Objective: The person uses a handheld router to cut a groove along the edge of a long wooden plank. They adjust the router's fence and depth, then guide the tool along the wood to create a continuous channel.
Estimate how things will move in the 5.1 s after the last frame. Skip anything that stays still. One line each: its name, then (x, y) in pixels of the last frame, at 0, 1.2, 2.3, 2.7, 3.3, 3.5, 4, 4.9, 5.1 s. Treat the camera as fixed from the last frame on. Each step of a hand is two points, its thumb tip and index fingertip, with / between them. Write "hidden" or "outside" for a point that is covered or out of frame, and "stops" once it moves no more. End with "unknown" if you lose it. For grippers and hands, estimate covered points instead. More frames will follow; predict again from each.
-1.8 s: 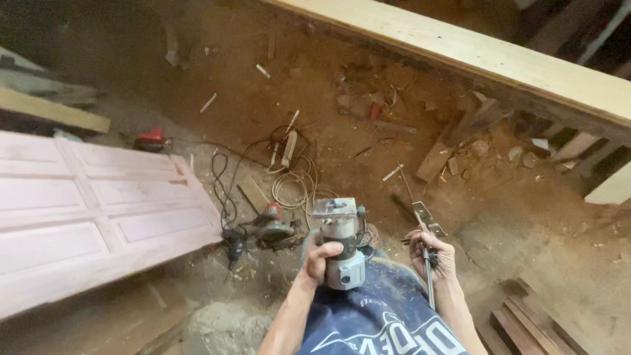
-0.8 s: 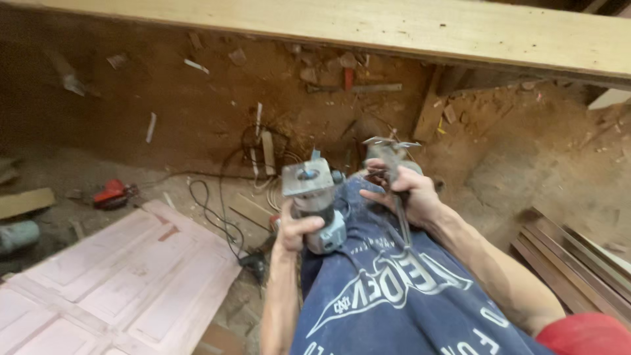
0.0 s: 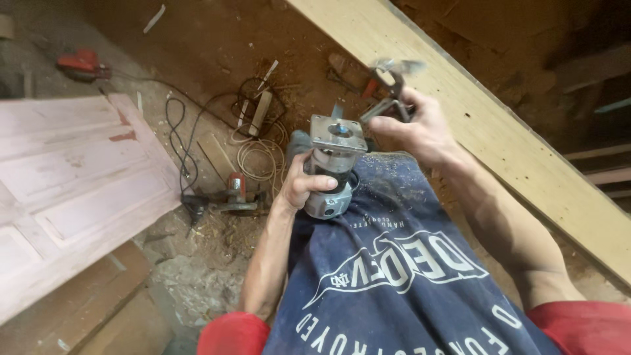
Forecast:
handheld trim router: (333, 168) (271, 131) (286, 128) stops
metal router edge guide fence: (394, 89) (323, 43) (326, 53) (331, 63) (340, 56) (342, 63) (317, 60) (304, 70) (300, 84)
left hand: (328, 183)/(342, 153) (272, 145)/(278, 119) (282, 134)/(295, 113) (280, 133)/(291, 113) (279, 131)/(291, 108) (281, 131)/(293, 109) (284, 134)/(296, 112) (282, 137)/(295, 114) (278, 134)/(291, 112)
right hand: (374, 127)/(379, 113) (294, 83)/(302, 83) (338, 58)/(324, 41) (309, 90)/(322, 86) (314, 89)/(329, 80) (321, 101)/(324, 90) (339, 73)/(328, 47) (327, 82)/(309, 55) (325, 94)/(306, 71)

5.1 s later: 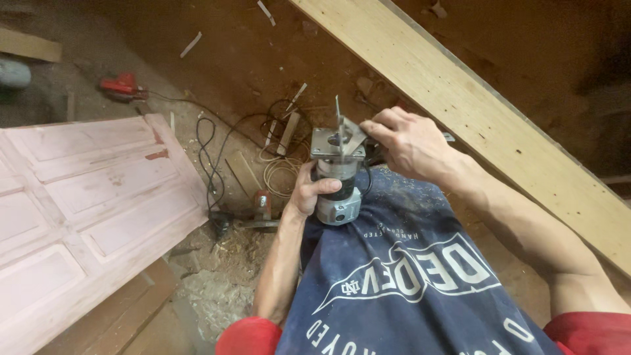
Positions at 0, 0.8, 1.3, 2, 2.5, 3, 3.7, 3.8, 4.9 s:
handheld trim router: (338, 177) (337, 160) (352, 155) (359, 153) (356, 157) (361, 152) (367, 152) (367, 151) (373, 147)
metal router edge guide fence: (357, 136) (372, 108) (394, 103) (399, 117) (396, 111) (394, 107) (416, 107) (417, 107) (417, 96)
left hand: (335, 185)/(344, 159) (343, 174)/(345, 133) (357, 168)/(361, 131) (358, 174)/(360, 111) (354, 169)/(362, 115) (361, 165)/(365, 101) (368, 160)/(379, 126) (371, 160)/(380, 127) (376, 154)/(379, 121)
right hand: (381, 146)/(364, 124) (373, 144)/(371, 117) (385, 118)/(381, 108) (388, 136)/(390, 115) (387, 131)/(381, 118) (387, 123)/(384, 112) (413, 117)/(410, 105) (414, 117)/(411, 107) (408, 117)/(413, 109)

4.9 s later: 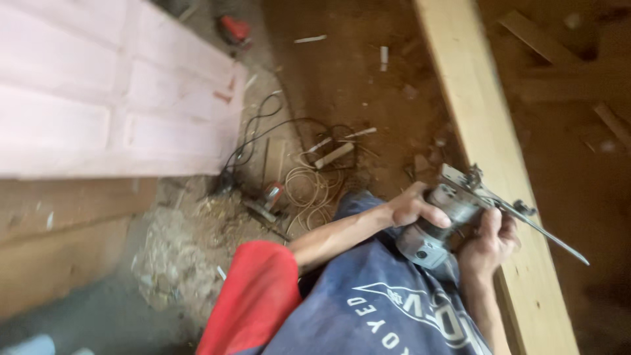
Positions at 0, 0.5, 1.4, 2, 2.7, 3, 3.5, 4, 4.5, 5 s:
handheld trim router: (442, 217) (429, 214) (443, 224) (520, 210) outside outside (618, 287) (621, 277) (617, 267) (603, 262)
metal router edge guide fence: (505, 205) (488, 204) (494, 216) (609, 208) outside outside outside outside outside outside
black rubber strap: hidden hidden hidden hidden outside outside (622, 323) (607, 330) hidden hidden
left hand: (444, 224)/(458, 202) (433, 227)/(443, 200) (446, 252)/(447, 208) (519, 240)/(529, 213) (620, 296)/outside (626, 318)/outside (604, 315)/outside (615, 306)/outside (604, 294)/outside (590, 290)/(627, 268)
right hand: (488, 215)/(494, 211) (443, 241)/(442, 222) (476, 230)/(474, 207) (460, 235)/(532, 213) (533, 259)/outside (535, 269)/outside (526, 268)/(612, 305) (523, 260)/(599, 287) (523, 255)/(598, 278) (514, 249)/(583, 270)

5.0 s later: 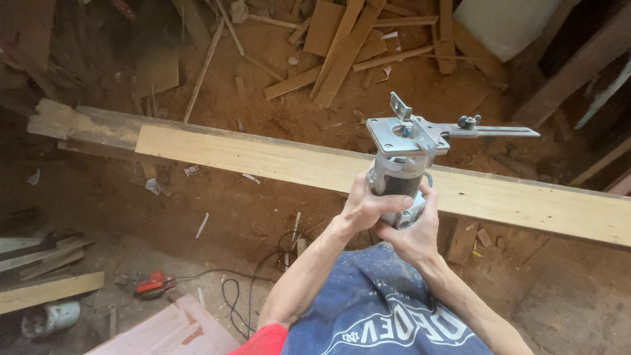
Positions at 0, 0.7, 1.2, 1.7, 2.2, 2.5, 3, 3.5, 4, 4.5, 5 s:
handheld trim router: (400, 176) (395, 173) (394, 175) (362, 197) (333, 236) (338, 257) (335, 257) (325, 256) (338, 261) (342, 258) (326, 237)
metal router edge guide fence: (450, 131) (440, 125) (440, 130) (386, 150) (339, 205) (335, 223) (331, 224) (325, 221) (346, 217) (355, 215) (332, 193)
black rubber strap: hidden hidden hidden hidden (330, 198) (321, 253) (325, 252) (328, 250) (335, 260) (340, 256) (331, 242)
left hand: (407, 202)/(408, 165) (401, 197)/(404, 170) (400, 198)/(402, 169) (368, 209)/(365, 187) (345, 254)/(313, 236) (352, 269)/(315, 257) (351, 268)/(309, 251) (340, 268)/(310, 249) (347, 279)/(344, 252) (348, 277)/(346, 247) (339, 253)/(329, 228)
right hand: (374, 221)/(410, 183) (374, 220)/(409, 181) (371, 225)/(408, 185) (393, 215)/(388, 191) (371, 222)/(359, 205) (339, 253)/(333, 250) (336, 253)/(334, 247) (345, 251)/(344, 245) (345, 260)/(355, 254) (352, 255)/(364, 253) (342, 277)/(340, 220)

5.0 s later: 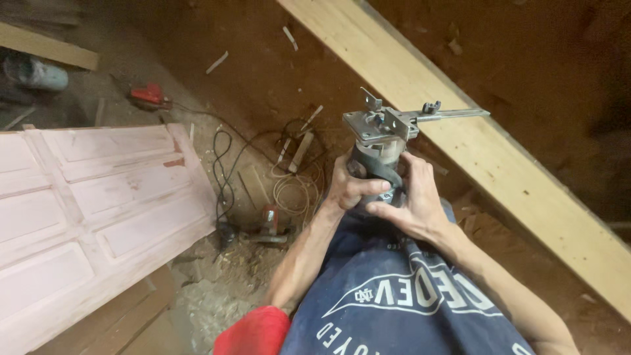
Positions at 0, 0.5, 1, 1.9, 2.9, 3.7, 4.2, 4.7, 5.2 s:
handheld trim router: (377, 160) (450, 113) (557, 171) (561, 198) (524, 165) (485, 144) (422, 142) (416, 194) (382, 58)
metal router edge guide fence: (416, 116) (547, 59) outside outside outside (593, 105) (485, 87) (502, 168) (416, 19)
black rubber strap: (379, 168) (444, 125) (544, 176) (550, 201) (513, 170) (479, 150) (508, 154) (505, 85) (424, 51)
left hand: (383, 185)/(384, 151) (450, 150)/(465, 110) (538, 207)/(578, 176) (544, 230)/(580, 208) (509, 199)/(539, 164) (484, 173)/(500, 141) (424, 160)/(436, 137) (419, 234)/(437, 170) (386, 77)/(383, 32)
right hand: (370, 207)/(402, 150) (410, 171)/(493, 106) (468, 196)/(600, 190) (469, 212)/(596, 219) (453, 200)/(569, 169) (477, 186)/(506, 151) (624, 173)/(606, 201) (579, 8)/(571, 23) outside/(471, 9)

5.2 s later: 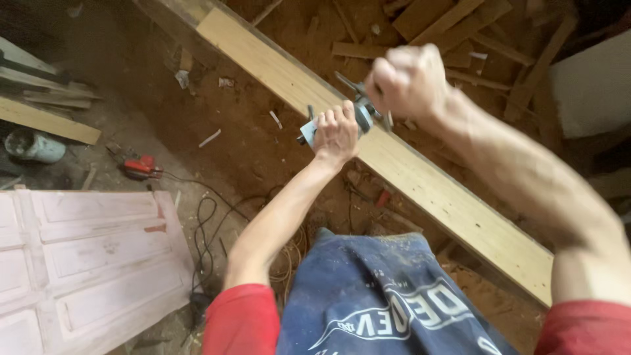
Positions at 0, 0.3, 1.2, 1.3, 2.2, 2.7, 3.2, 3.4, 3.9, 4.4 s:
handheld trim router: (343, 122) (344, 120) (354, 131) (341, 124) (346, 216) (319, 171) (375, 148) (376, 151) (369, 156) (368, 155)
metal router edge guide fence: (365, 96) (369, 97) (378, 108) (355, 86) (353, 178) (318, 136) (400, 113) (398, 127) (395, 136) (394, 138)
black rubber strap: (367, 110) (374, 138) (389, 165) (392, 157) (318, 173) (326, 153) (369, 149) (386, 148) (385, 154) (361, 129)
left hand: (348, 137)/(342, 104) (354, 125)/(343, 102) (356, 140)/(344, 114) (349, 134)/(328, 115) (349, 249)/(329, 203) (341, 185)/(314, 169) (396, 146)/(384, 128) (399, 165)/(381, 134) (382, 166)/(374, 139) (382, 162)/(370, 152)
right hand: (379, 69)/(392, 84) (384, 153)/(390, 166) (418, 197)/(422, 217) (432, 178)/(438, 195) (283, 158)/(285, 153) (320, 159)/(316, 149) (362, 143)/(358, 142) (392, 154)/(384, 155) (384, 162)/(378, 151) (368, 141)/(366, 142)

